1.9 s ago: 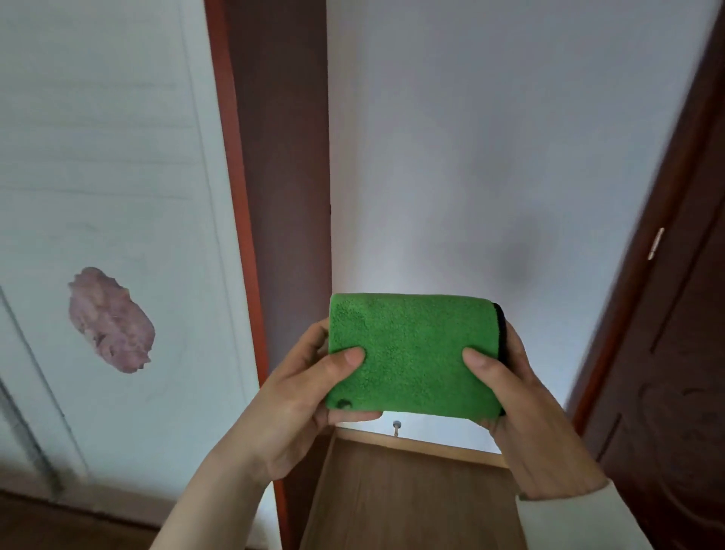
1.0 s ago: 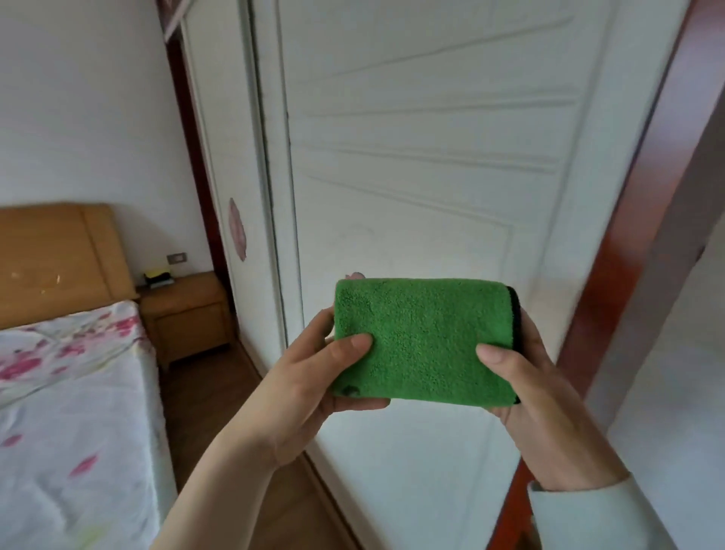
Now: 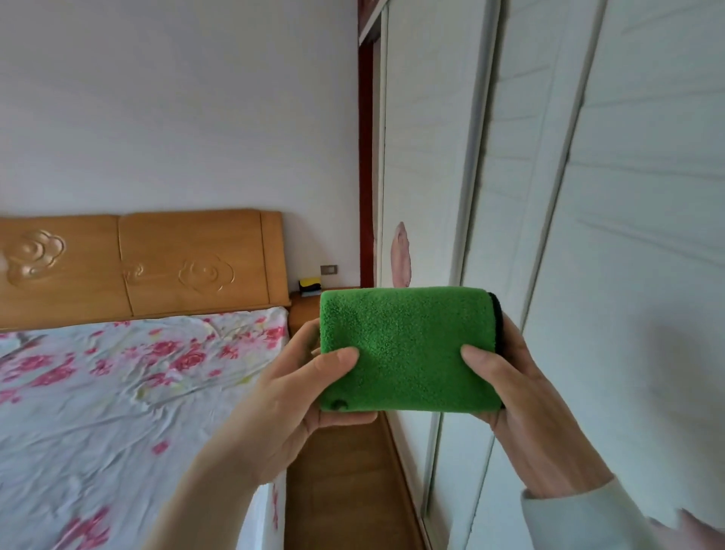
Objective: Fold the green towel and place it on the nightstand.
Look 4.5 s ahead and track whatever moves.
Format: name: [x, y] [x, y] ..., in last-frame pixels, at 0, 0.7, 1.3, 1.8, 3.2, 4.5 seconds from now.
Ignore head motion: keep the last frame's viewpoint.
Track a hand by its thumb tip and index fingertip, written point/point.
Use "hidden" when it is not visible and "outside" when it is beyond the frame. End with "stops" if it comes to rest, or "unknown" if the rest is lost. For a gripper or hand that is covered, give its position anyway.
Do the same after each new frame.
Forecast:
green towel with black trim: [410, 348] [362, 226] [341, 209] [321, 193] [304, 206] [310, 272]
left hand: [351, 356]/[361, 322] [337, 236]/[342, 222] [323, 215]/[325, 209] [307, 198]/[308, 195] [297, 207]/[296, 209] [303, 272]/[301, 272]
right hand: [470, 359]/[462, 300] [386, 229]/[390, 200] [358, 211]/[357, 199] [335, 194]/[337, 184] [312, 205]/[313, 205] [317, 271]/[320, 268]

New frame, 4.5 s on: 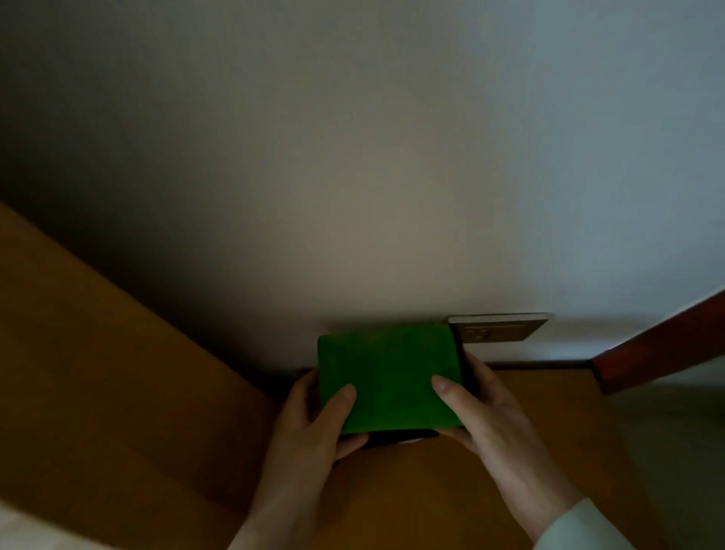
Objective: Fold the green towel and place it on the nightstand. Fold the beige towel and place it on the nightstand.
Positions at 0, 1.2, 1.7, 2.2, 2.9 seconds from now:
green towel with black trim: [390, 378] [376, 387] [382, 404] stops
left hand: [347, 381]/[333, 358] [334, 408]/[329, 390] [325, 388]/[310, 371] unknown
right hand: [436, 384]/[449, 345] [414, 401]/[420, 350] [446, 383]/[479, 319] unknown

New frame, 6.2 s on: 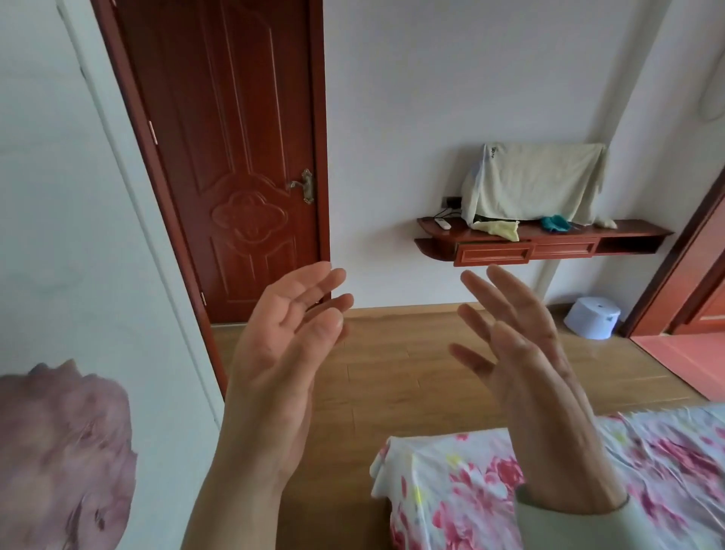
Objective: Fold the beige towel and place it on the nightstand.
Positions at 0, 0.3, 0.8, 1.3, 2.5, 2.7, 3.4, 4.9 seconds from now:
pale yellow-beige towel: [500, 229] [500, 229] [500, 229] [500, 229] [500, 229] [500, 229] [500, 229] [519, 200]
left hand: [333, 315]/[329, 262] [296, 212]/[298, 192] [319, 162]/[320, 150] [349, 143]/[352, 136] [477, 137]/[480, 136] [494, 141]/[497, 140] [517, 163]/[517, 162] [515, 193]/[520, 187]
right hand: [502, 320]/[497, 254] [381, 221]/[384, 190] [363, 165]/[368, 150] [381, 149]/[385, 137] [500, 148]/[506, 139] [515, 151]/[523, 145] [538, 168]/[541, 164] [535, 185]/[533, 184]

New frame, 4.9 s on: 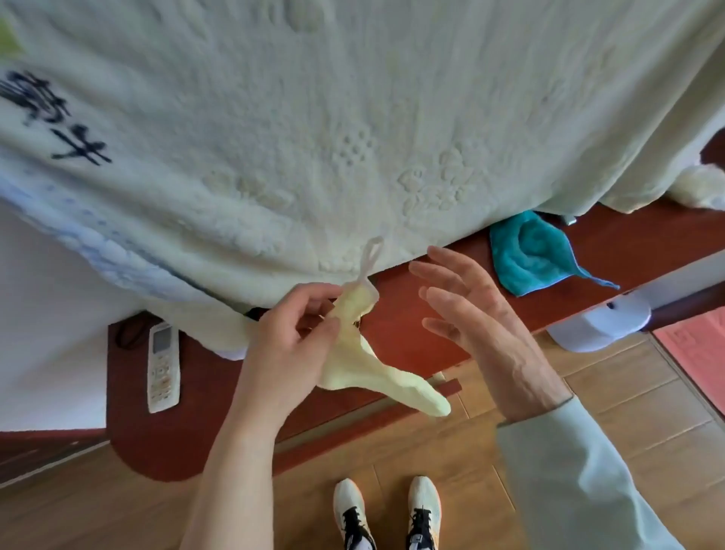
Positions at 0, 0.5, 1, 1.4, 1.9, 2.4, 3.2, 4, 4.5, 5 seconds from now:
pale yellow-beige towel: [360, 357] [317, 283] [446, 167] [414, 181] [327, 244] [215, 215] outside hidden hidden hidden
left hand: [339, 318]/[351, 292] [222, 129]/outside [407, 150]/outside [391, 168]/[384, 1] unknown
right hand: [427, 290]/[427, 248] [376, 133]/[373, 139] outside/[429, 0] outside outside [497, 1]/outside unknown

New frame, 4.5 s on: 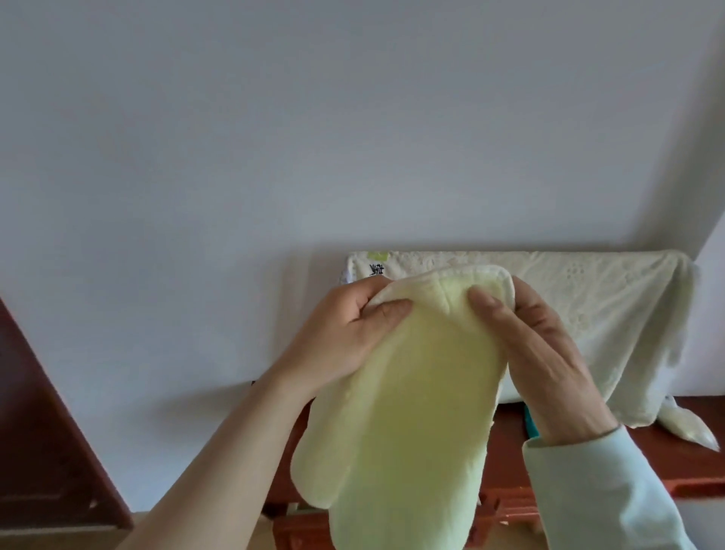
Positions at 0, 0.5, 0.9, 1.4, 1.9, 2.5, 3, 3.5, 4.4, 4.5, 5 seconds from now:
pale yellow-beige towel: [413, 403] [488, 397] [468, 384] [406, 396] [416, 395] [403, 372] [413, 398] [403, 391] [412, 370] [410, 369] [411, 388]
left hand: [410, 299]/[408, 309] [384, 385]/[383, 393] [376, 295]/[377, 304] [401, 297]/[434, 291] [405, 298]/[393, 308] [396, 324]/[388, 300] [391, 293]/[362, 281] [400, 265]/[405, 242] [401, 222]/[399, 204] [398, 232]/[386, 225] [391, 341]/[413, 346]
right hand: [477, 293]/[457, 302] [557, 257]/[539, 281] [592, 262]/[585, 271] [467, 288]/[464, 292] [429, 295]/[420, 298] [445, 301]/[435, 300] [484, 296]/[478, 293] [491, 308]/[495, 257] [420, 383]/[412, 385] [420, 377]/[417, 382] [434, 335]/[425, 344]

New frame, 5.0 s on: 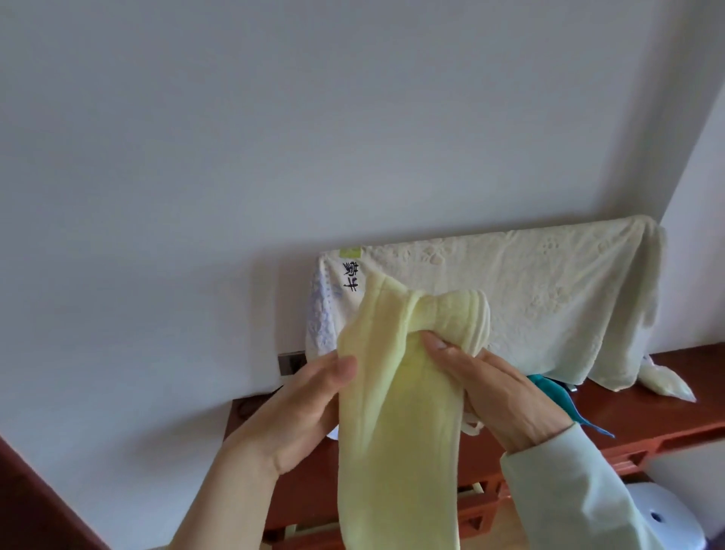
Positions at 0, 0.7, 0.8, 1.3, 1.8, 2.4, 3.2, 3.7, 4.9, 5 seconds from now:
pale yellow-beige towel: [402, 403] [379, 427] [377, 429] [382, 418] [381, 412] [380, 408] [368, 400] [350, 384] [399, 368] [395, 363]
left hand: [373, 355]/[399, 352] [328, 315]/[358, 331] [333, 315]/[358, 325] [360, 363]/[345, 338] [347, 370]/[340, 309] [347, 344]/[338, 307] [332, 332]/[311, 316] [335, 303]/[336, 289] [374, 371]/[384, 344] [373, 365]/[378, 338]
right hand: [420, 340]/[411, 349] [413, 371]/[399, 367] [417, 405]/[398, 358] [427, 361]/[422, 307] [421, 391]/[418, 308] [427, 364]/[425, 306] [415, 344]/[416, 325] [419, 359]/[416, 298] [419, 340]/[402, 325] [416, 350]/[395, 324]

